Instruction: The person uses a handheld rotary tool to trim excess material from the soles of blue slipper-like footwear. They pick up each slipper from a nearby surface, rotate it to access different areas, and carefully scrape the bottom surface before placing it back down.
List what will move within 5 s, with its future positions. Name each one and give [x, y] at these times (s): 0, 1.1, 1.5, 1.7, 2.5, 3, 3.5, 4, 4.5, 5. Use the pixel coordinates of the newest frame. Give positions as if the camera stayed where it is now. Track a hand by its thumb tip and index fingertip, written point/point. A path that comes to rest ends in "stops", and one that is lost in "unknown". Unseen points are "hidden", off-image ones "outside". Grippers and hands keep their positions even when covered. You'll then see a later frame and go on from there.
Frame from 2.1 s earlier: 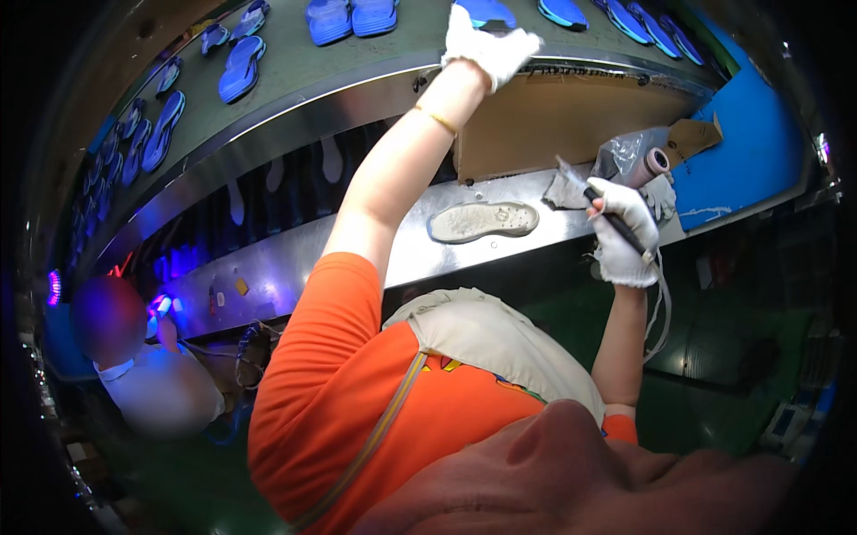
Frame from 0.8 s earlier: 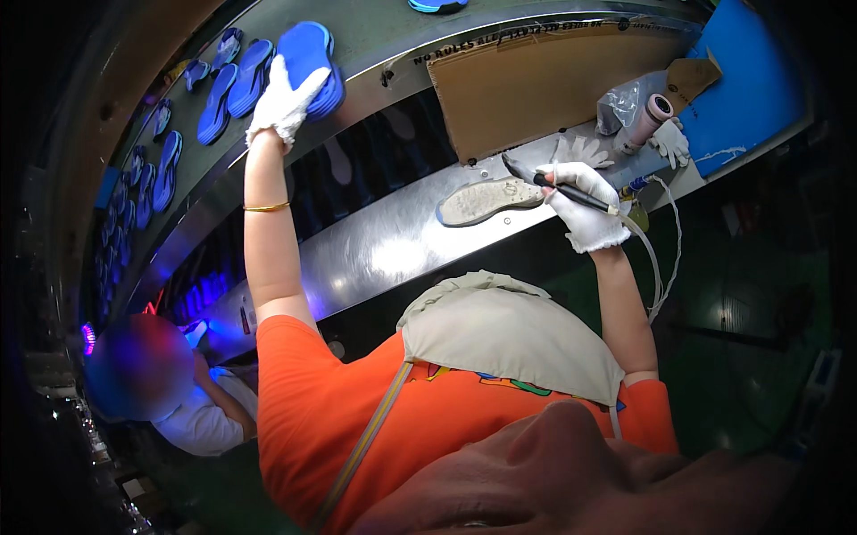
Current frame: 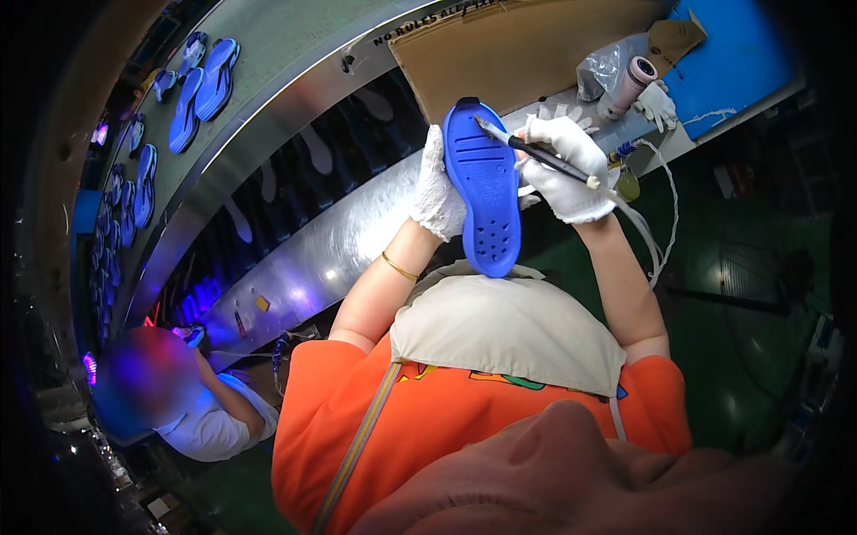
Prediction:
black-handled brush tool with hose: [538, 155] [515, 197] [530, 219] [521, 225] [509, 201] [498, 205] [496, 209] [520, 192] [533, 159] [501, 203]
blue slipper sole: [483, 185] [473, 193] [477, 205] [468, 186] [421, 128] [460, 134] [449, 145] [418, 124] [461, 178] [462, 172]
left hand: [424, 126]/[496, 127] [418, 137]/[478, 139] [426, 168]/[495, 174] [420, 160]/[492, 173] [336, 142]/[457, 103] [410, 106]/[469, 114] [435, 100]/[471, 129] [364, 93]/[430, 91] [432, 153]/[481, 152] [411, 142]/[470, 137]
right hand: [526, 151]/[528, 138] [498, 202]/[497, 183] [508, 223]/[513, 210] [503, 231]/[505, 221] [493, 204]/[499, 195] [484, 219]/[485, 214] [487, 216]/[485, 216] [511, 207]/[512, 201] [513, 158]/[518, 144] [480, 205]/[483, 191]

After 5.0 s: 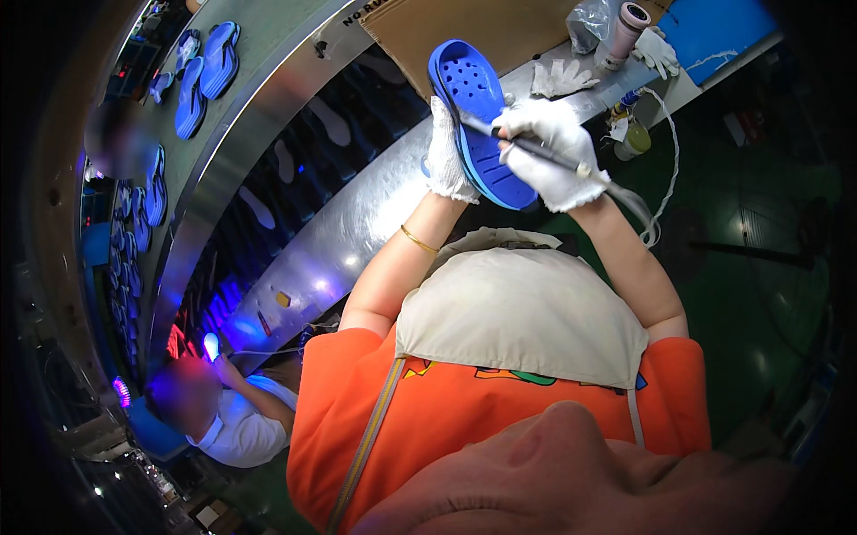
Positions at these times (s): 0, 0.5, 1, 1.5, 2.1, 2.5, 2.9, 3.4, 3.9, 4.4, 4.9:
black-handled brush tool with hose: [528, 144] [533, 158] [535, 155] [519, 174] [529, 171] [529, 172] [505, 173] [528, 165] [508, 175] [533, 113] [518, 101]
blue slipper sole: [482, 124] [464, 117] [461, 87] [450, 81] [453, 83] [434, 72] [469, 89] [481, 134] [445, 95] [452, 119] [440, 119]
left hand: [427, 100]/[485, 91] [402, 95]/[471, 79] [394, 100]/[474, 72] [391, 86]/[467, 63] [398, 79]/[474, 65] [382, 64]/[462, 53] [434, 58]/[484, 69] [472, 91]/[493, 108] [405, 85]/[469, 79] [410, 109]/[471, 96] [408, 105]/[472, 91]
right hand: [507, 150]/[509, 135] [509, 167]/[508, 154] [517, 163]/[515, 155] [505, 184]/[505, 178] [517, 175]/[514, 176] [511, 181]/[511, 162] [495, 188]/[496, 182] [521, 184]/[517, 178] [494, 195]/[491, 188] [507, 112]/[504, 101] [496, 106]/[492, 93]

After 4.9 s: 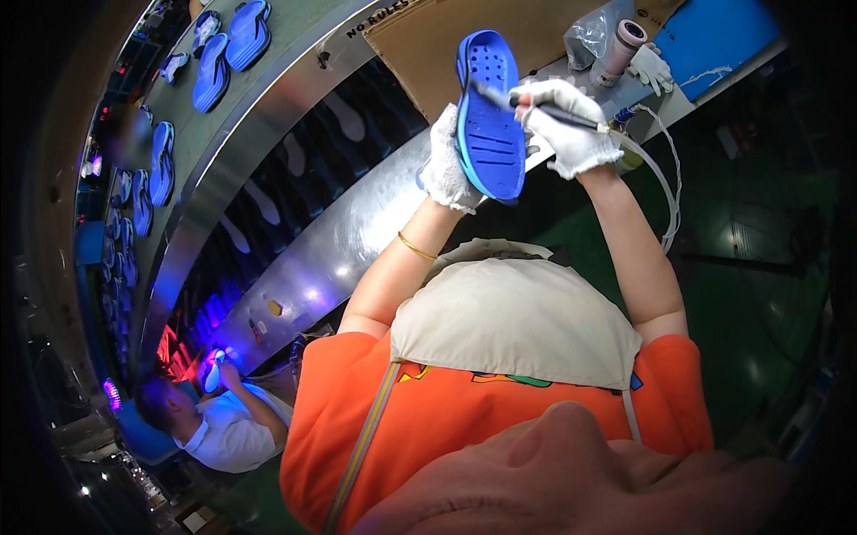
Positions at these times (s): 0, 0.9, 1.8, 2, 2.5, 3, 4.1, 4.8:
black-handled brush tool with hose: [544, 108] [526, 144] [545, 122] [536, 131] [529, 191] [558, 131] [533, 147] [542, 200]
blue slipper sole: [490, 116] [418, 71] [191, 73] [187, 81] [173, 108] stops
blue slipper sole: [248, 35] [248, 35] [248, 35] [248, 35] [256, 17] [442, 150] [481, 176] [475, 197]
left hand: [444, 104]/[504, 96] [394, 62]/[462, 52] [204, 93]/[203, 80] [205, 59]/[200, 54] [253, 13]/[242, 16] [379, 97]/[462, 92] [412, 132]/[470, 121] [424, 157]/[501, 163]
right hand: [524, 112]/[521, 100] [516, 152]/[516, 151] [531, 122]/[533, 107] [521, 136]/[523, 122] [520, 186]/[521, 182] [539, 134]/[545, 112] [513, 151]/[518, 131] [519, 204]/[524, 195]

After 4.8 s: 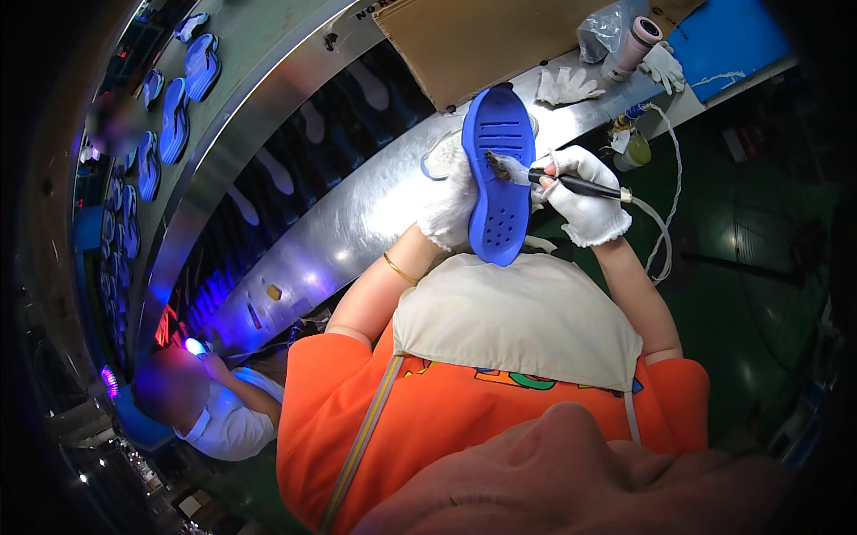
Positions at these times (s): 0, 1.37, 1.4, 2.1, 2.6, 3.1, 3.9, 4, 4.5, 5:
black-handled brush tool with hose: [562, 182] [541, 173] [535, 176] [531, 168] [542, 173] [558, 146] [529, 173] [521, 186] [541, 170] [525, 184]
blue slipper sole: [498, 174] [446, 99] [449, 97] [480, 120] [455, 114] [463, 145] [467, 141] [465, 134] [477, 108] [461, 100]
left hand: [449, 132]/[522, 145] [363, 107]/[479, 69] [369, 104]/[483, 71] [474, 69]/[504, 96] [435, 66]/[475, 80] [425, 119]/[475, 110] [410, 103]/[481, 96] [407, 100]/[478, 93] [404, 108]/[489, 95] [395, 99]/[471, 80]
right hand: [539, 184]/[545, 176] [522, 179]/[524, 168] [521, 182]/[523, 172] [520, 191]/[518, 185] [533, 184]/[532, 179] [536, 145]/[540, 128] [505, 181]/[509, 164] [497, 190]/[501, 173] [518, 174]/[522, 161] [507, 194]/[505, 187]

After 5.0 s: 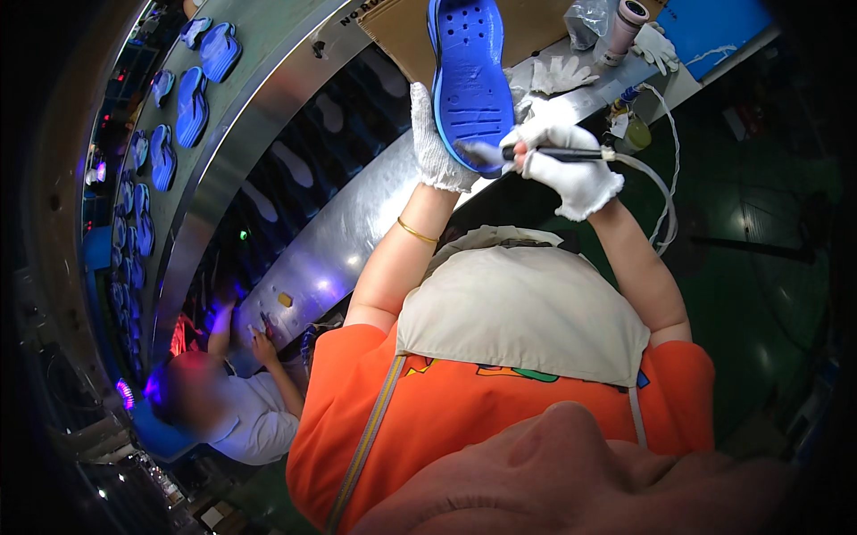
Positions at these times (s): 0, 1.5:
blue slipper sole: [471, 83] [504, 130]
left hand: [410, 86]/[478, 66] [489, 95]/[508, 115]

